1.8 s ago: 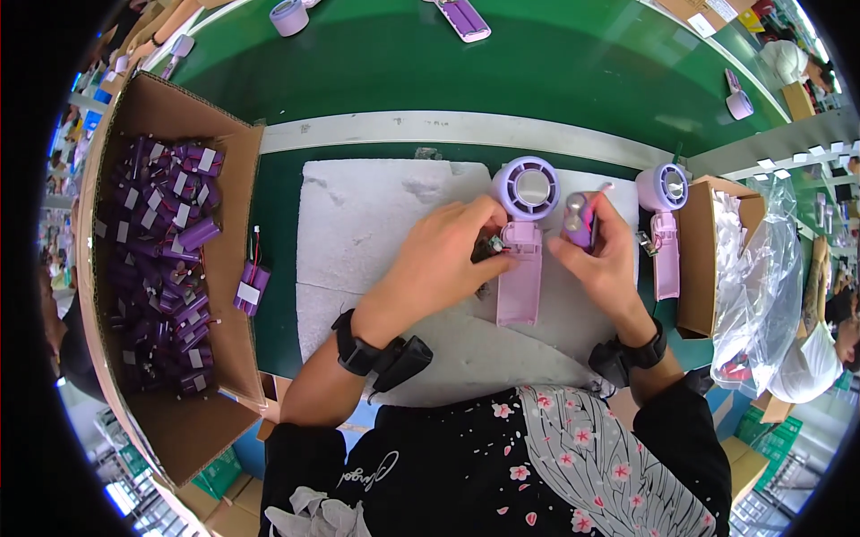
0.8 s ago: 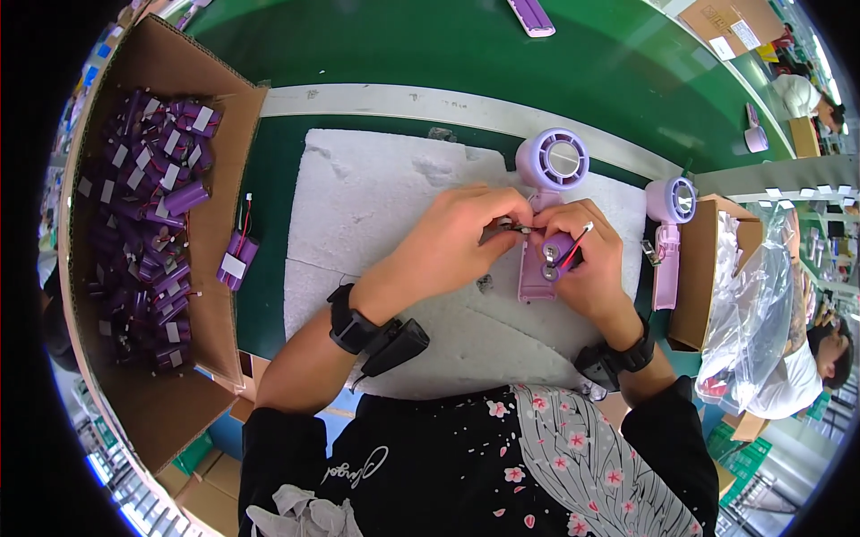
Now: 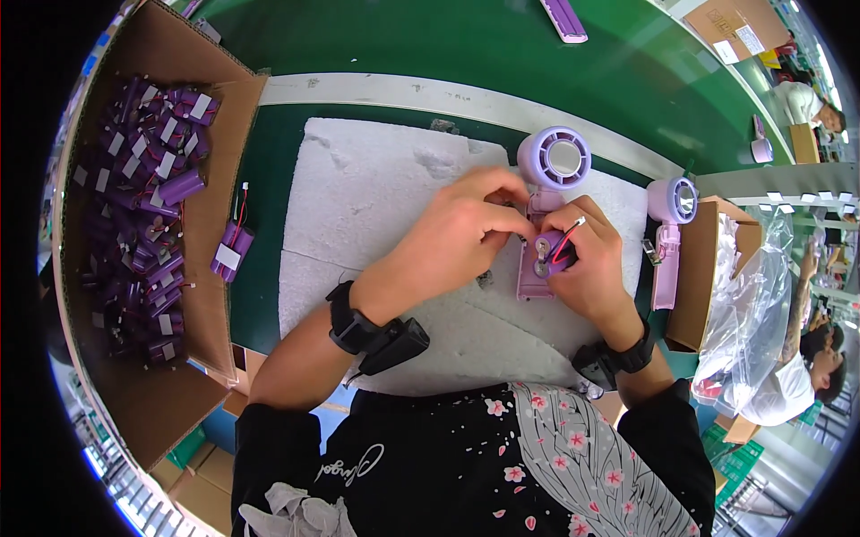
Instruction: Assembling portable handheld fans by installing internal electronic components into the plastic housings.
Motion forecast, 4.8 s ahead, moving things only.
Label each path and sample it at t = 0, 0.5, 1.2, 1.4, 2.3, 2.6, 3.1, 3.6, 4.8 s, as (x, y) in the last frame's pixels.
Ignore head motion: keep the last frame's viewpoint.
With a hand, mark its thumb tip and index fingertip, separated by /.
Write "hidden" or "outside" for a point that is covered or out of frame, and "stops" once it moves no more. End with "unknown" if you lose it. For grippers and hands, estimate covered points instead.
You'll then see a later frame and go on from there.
purple battery pack with wires: (551, 254) (561, 262) (593, 267) (588, 269) (590, 263) (584, 276) (580, 267) (579, 269) (582, 258)
small green circuit board: (519, 220) (516, 223) (512, 236) (511, 236) (504, 237) (507, 233) (512, 226) (517, 219) (541, 227)
left hand: (504, 232)/(529, 223) (508, 241)/(528, 225) (522, 256)/(527, 241) (520, 253)/(528, 240) (523, 255)/(524, 240) (523, 249)/(524, 239) (528, 243)/(529, 229) (512, 252)/(534, 215) (512, 243)/(548, 210)

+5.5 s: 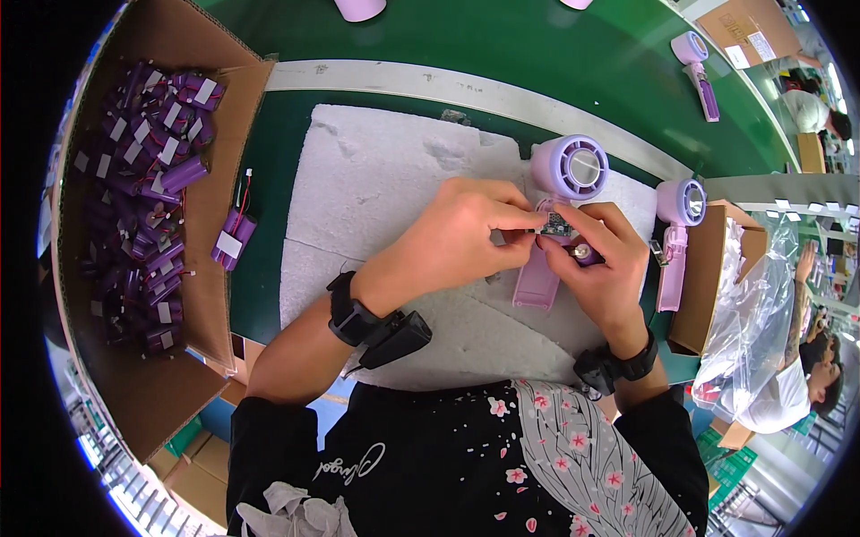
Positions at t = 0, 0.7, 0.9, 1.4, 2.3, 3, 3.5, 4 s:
lilac handheld fan with open handle: (556, 205) (558, 206) (557, 204) (554, 211) (554, 211) (549, 186) (546, 180) (550, 185)
purple battery pack with wires: (586, 252) (591, 244) (590, 247) (590, 255) (587, 256) (595, 235) (580, 275) (600, 281)
small green circuit board: (556, 224) (551, 221) (552, 219) (546, 229) (559, 238) (544, 205) (542, 200) (552, 209)
left hand: (522, 236)/(544, 220) (534, 240)/(552, 210) (532, 237)/(552, 208) (525, 245)/(553, 213) (529, 236)/(563, 223) (518, 215)/(558, 199) (520, 213)/(554, 189) (523, 222)/(559, 198)
right hand: (549, 241)/(560, 205) (553, 231)/(565, 215) (553, 233)/(564, 218) (557, 239)/(563, 222) (560, 262)/(575, 231) (639, 355)/(644, 335) (585, 283)/(574, 224) (616, 333)/(573, 223)

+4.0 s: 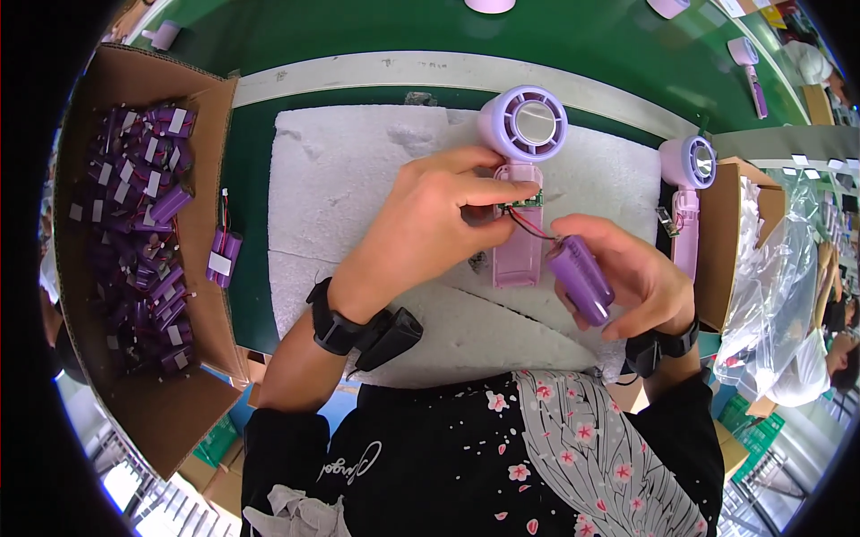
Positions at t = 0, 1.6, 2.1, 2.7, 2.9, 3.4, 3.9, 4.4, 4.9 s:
lilac handheld fan with open handle: (520, 175) (527, 180) (504, 191) (493, 202) (497, 200) (501, 197) (494, 188) (500, 198) (442, 240)
purple battery pack with wires: (580, 279) (526, 253) (511, 259) (495, 265) (495, 262) (495, 256) (493, 261) (500, 275) (450, 318)
left hand: (494, 219)/(529, 188) (501, 210)/(535, 189) (497, 217)/(528, 192) (493, 229)/(522, 195) (499, 250)/(527, 195) (505, 253)/(529, 190) (509, 248)/(530, 185) (514, 258)/(535, 196) (494, 263)/(509, 210)
right hand: (601, 336)/(547, 216) (538, 299)/(531, 251) (531, 288)/(546, 264) (521, 291)/(547, 275) (519, 287)/(546, 268) (515, 279)/(538, 253) (516, 254)/(531, 206) (531, 246)/(530, 229) (510, 301)/(498, 242)

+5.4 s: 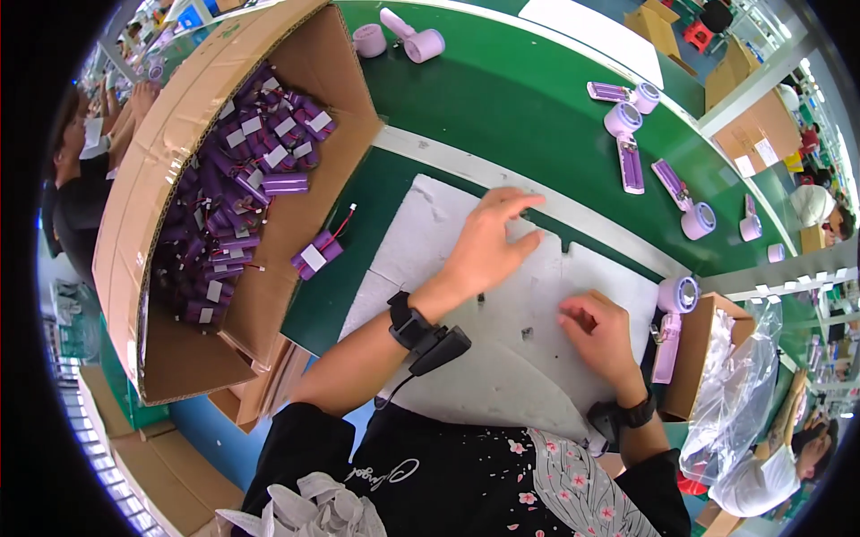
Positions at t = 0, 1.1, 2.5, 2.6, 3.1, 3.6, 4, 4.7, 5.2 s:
lilac handheld fan with open handle: (368, 42) (655, 226) (580, 285) (581, 286) (607, 280) (594, 277) (590, 276) stops
purple battery pack with wires: (317, 255) (317, 255) (515, 270) (564, 271) (635, 327) (557, 386) (610, 330) (584, 332) (591, 328)
left hand: (539, 238)/(544, 199) (626, 230)/(637, 185) (524, 220)/(528, 212) (572, 250)/(574, 243) (613, 333)/(622, 307) (560, 314)/(571, 281) (555, 300)/(570, 288) (549, 302)/(572, 292) (552, 305)/(569, 298)
right hand: (567, 319)/(569, 308) (656, 269)/(636, 254) (584, 328)/(578, 319) (582, 330)/(577, 322) (602, 330)/(618, 310) (561, 392)/(560, 375) (581, 326)/(597, 314) (576, 320)/(583, 312) (573, 321)/(581, 296)

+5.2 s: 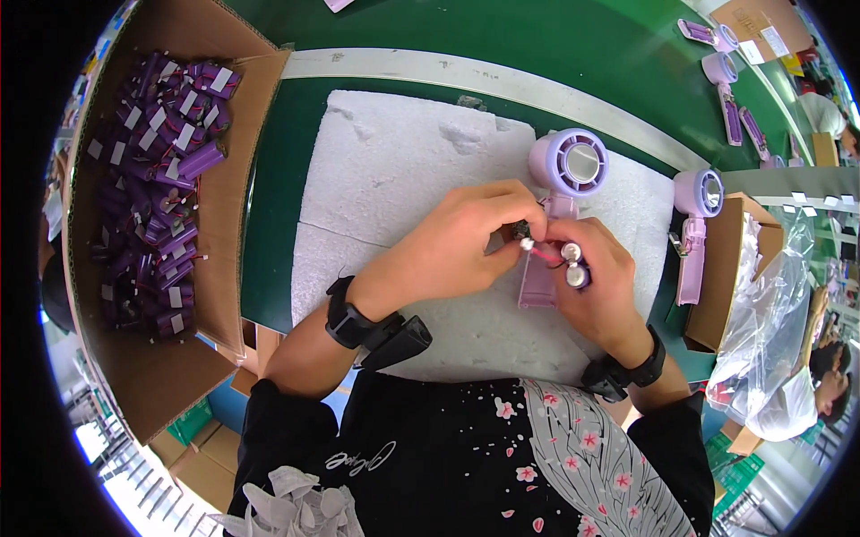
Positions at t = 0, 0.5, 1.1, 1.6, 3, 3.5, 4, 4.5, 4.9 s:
purple battery pack with wires: (575, 266) (599, 255) (599, 262) (601, 258) hidden (591, 253) (592, 249) (593, 249) (601, 252)
small green circuit board: (521, 230) (517, 233) (517, 223) (530, 228) (554, 216) (557, 225) (563, 226) stops
left hand: (512, 249)/(532, 239) (529, 262)/(535, 244) (526, 247)/(532, 232) (520, 254)/(550, 220) (528, 240)/(562, 204) (524, 240)/(555, 207) (525, 234)/(552, 215) stops
right hand: (548, 263)/(550, 233) (555, 259)/(563, 247) (561, 245)/(562, 236) (561, 254)/(564, 250) (567, 247)/(571, 243) (550, 241)/(561, 210) (553, 243)/(563, 205) (555, 241)/(563, 203) (563, 239)/(571, 207)

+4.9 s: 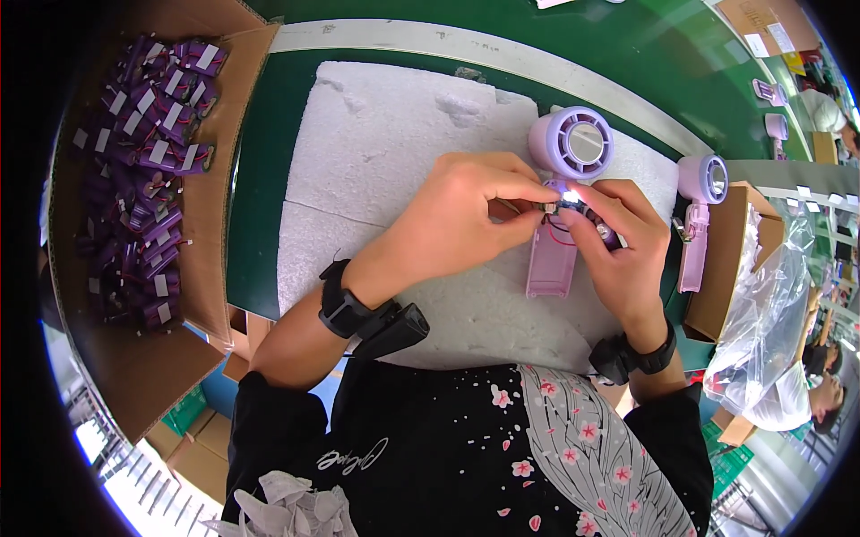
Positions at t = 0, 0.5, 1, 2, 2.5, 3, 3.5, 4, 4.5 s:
lilac handheld fan with open handle: (562, 192) (565, 193) (564, 196) (547, 174) (546, 175) (541, 176) (535, 176) (531, 175) (539, 170)
purple battery pack with wires: (606, 235) (609, 237) (606, 250) (591, 226) (587, 226) (581, 225) (575, 225) (577, 221) (583, 271)
small green circuit board: (567, 204) (566, 210) (563, 211) (541, 193) (541, 193) (536, 193) (531, 194) (527, 194) (537, 192)
white adhesive backing paper: hidden hidden hidden (601, 226) (600, 225) (594, 225) (589, 224) (728, 133) (709, 115)
left hand: (528, 216)/(557, 195) (534, 217)/(565, 188) (536, 215)/(561, 191) (518, 205)/(554, 185) (516, 207)/(552, 188) (513, 207)/(551, 189) (511, 206)/(545, 187) (505, 209)/(541, 186) (513, 205)/(547, 178)
right hand: (566, 220)/(574, 187) (572, 221)/(579, 202) (572, 224)/(578, 206) (611, 233)/(609, 209) (601, 245)/(602, 234) (601, 247)/(604, 235) (593, 244)/(596, 237) (671, 191)/(681, 168) (578, 280)/(562, 209)

